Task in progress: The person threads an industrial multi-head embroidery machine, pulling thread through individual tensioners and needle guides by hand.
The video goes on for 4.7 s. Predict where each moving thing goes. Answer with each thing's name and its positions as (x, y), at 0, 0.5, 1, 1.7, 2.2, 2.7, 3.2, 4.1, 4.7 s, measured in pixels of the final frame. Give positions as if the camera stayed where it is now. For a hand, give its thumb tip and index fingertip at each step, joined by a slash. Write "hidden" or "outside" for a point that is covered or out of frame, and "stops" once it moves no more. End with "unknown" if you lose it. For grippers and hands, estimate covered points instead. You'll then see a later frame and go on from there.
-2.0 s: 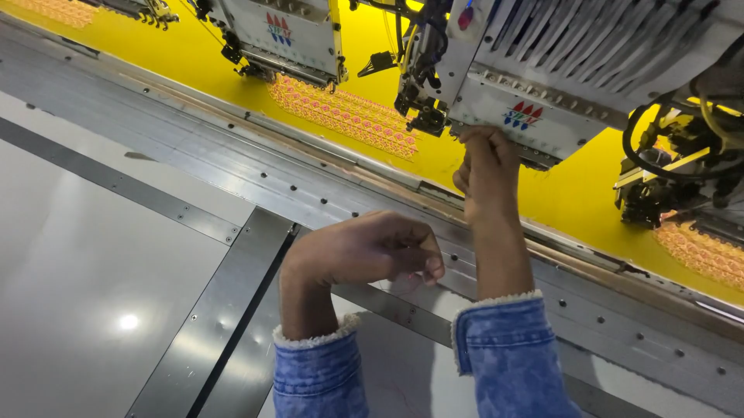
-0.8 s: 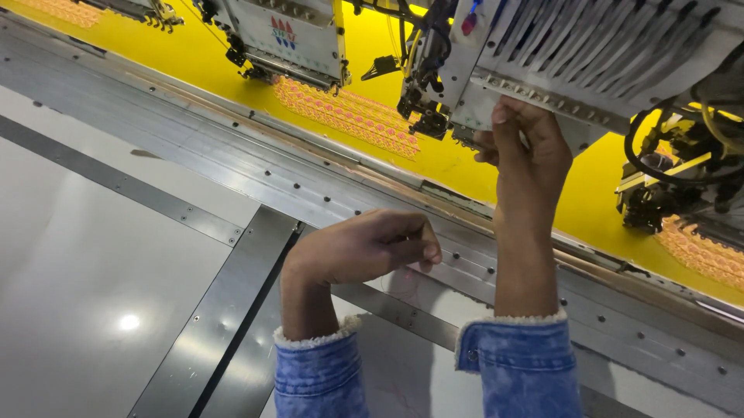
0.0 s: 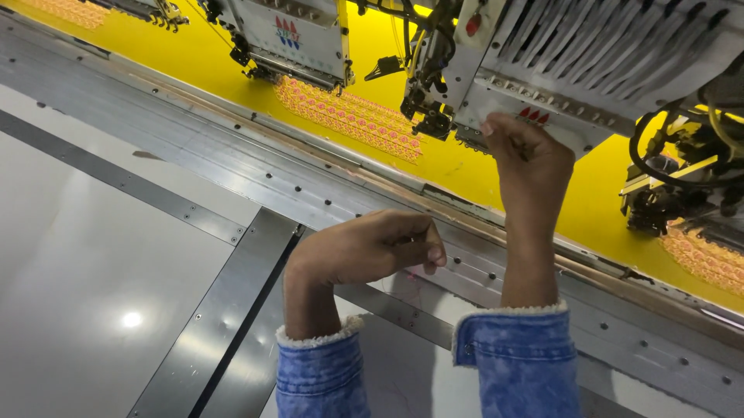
right hand: (487, 125)/(488, 117) (490, 124)/(488, 122) (496, 184)/(490, 175) (484, 163)/(484, 156) (478, 159)/(485, 152) (482, 167)/(483, 165) (485, 164)/(485, 154) (485, 153)/(495, 156) (489, 172)/(495, 166)

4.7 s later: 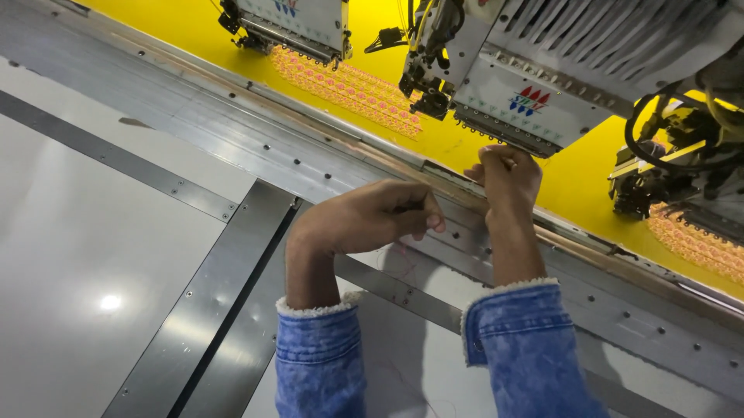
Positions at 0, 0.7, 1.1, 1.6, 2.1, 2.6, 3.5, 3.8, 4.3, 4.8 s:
thin pink embroidery thread: (405, 253) (407, 247) (418, 220) (477, 148) (480, 148) (478, 154) (465, 174) (458, 188) (428, 267) (418, 235)
left hand: (440, 221)/(441, 234) (440, 219)/(443, 231) (443, 183)/(444, 190) (467, 145)/(467, 135) (471, 137)/(466, 131) (466, 152)/(462, 149) (451, 149)/(445, 140) (470, 160)/(467, 168) (461, 173)/(461, 177) (452, 188)/(460, 183)
right hand: (484, 153)/(490, 148) (483, 150)/(489, 147) (490, 147)/(496, 146) (488, 138)/(496, 140) (487, 144)/(493, 145) (483, 143)/(486, 145) (476, 165)/(470, 160) (472, 195)/(462, 186) (426, 269)/(421, 270) (468, 215)/(454, 213)

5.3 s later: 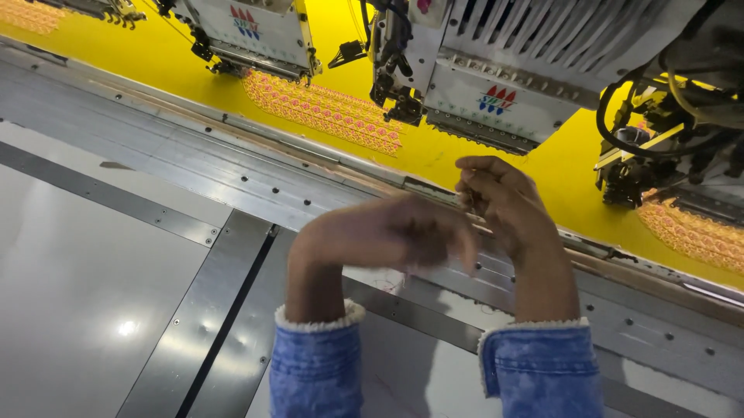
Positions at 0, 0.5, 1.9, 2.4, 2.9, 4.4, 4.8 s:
thin pink embroidery thread: (402, 279) (415, 246) (432, 249) hidden hidden (395, 273) (396, 244)
left hand: (449, 254)/(473, 274) (450, 178)/(452, 182) (458, 207)/(476, 217) (452, 231)/(464, 230) (454, 183)/(457, 190) (426, 242)/(439, 253) (422, 168)/(426, 176)
right hand: (467, 175)/(460, 163) (439, 279)/(431, 277) outside (570, 0)/outside outside (456, 187)/(455, 167) (456, 214)/(439, 199)

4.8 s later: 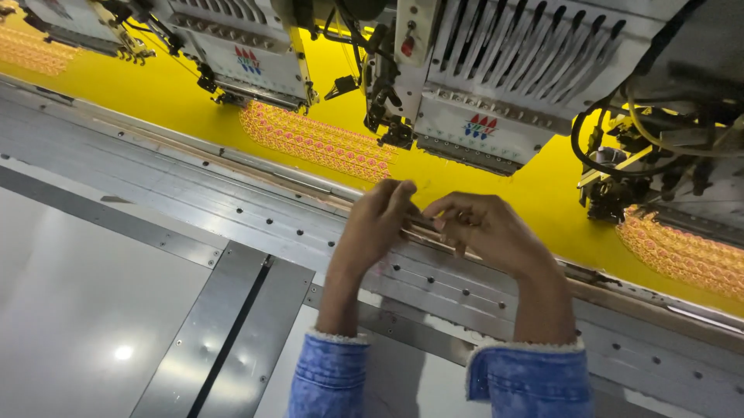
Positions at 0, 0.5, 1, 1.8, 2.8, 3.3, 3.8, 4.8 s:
thin pink embroidery thread: (388, 258) (378, 264) (388, 277) (395, 261) (390, 256) (387, 257) (387, 257) (395, 269)
left hand: (411, 186)/(416, 192) (399, 207)/(416, 213) (418, 237)/(435, 248) (405, 215)/(429, 225) (405, 201)/(428, 211) (399, 206)/(422, 214) (403, 206)/(416, 204) (426, 207)/(438, 209)
right hand: (444, 228)/(428, 214) (452, 214)/(439, 214) (448, 201)/(436, 193) (455, 216)/(440, 220) (453, 228)/(437, 234) (443, 221)/(430, 212) (430, 255)/(416, 263) (435, 301)/(413, 308)

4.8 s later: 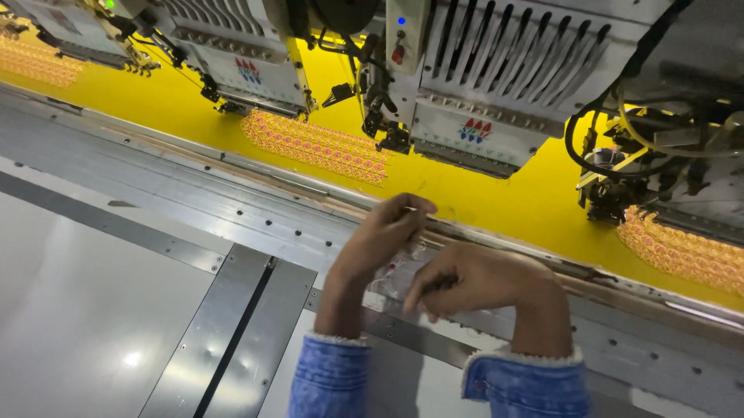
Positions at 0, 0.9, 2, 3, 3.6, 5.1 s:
thin pink embroidery thread: (389, 274) (391, 271) (400, 278) (370, 295) outside outside
left hand: (419, 212)/(432, 213) (397, 208)/(411, 209) (426, 245)/(436, 250) (355, 310)/(366, 290) outside outside
right hand: (429, 304)/(408, 312) (429, 238)/(415, 251) (439, 163)/(428, 162) (394, 296)/(383, 281) outside outside

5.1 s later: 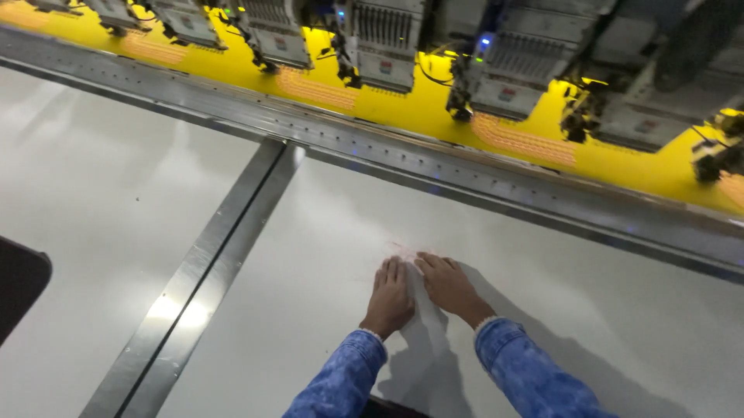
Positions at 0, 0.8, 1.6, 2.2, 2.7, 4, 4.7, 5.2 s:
thin pink embroidery thread: (402, 253) outside outside hidden hidden hidden hidden hidden
left hand: (409, 296)/(404, 264) outside outside outside outside outside outside outside
right hand: (423, 276)/(414, 263) outside outside outside outside outside outside outside

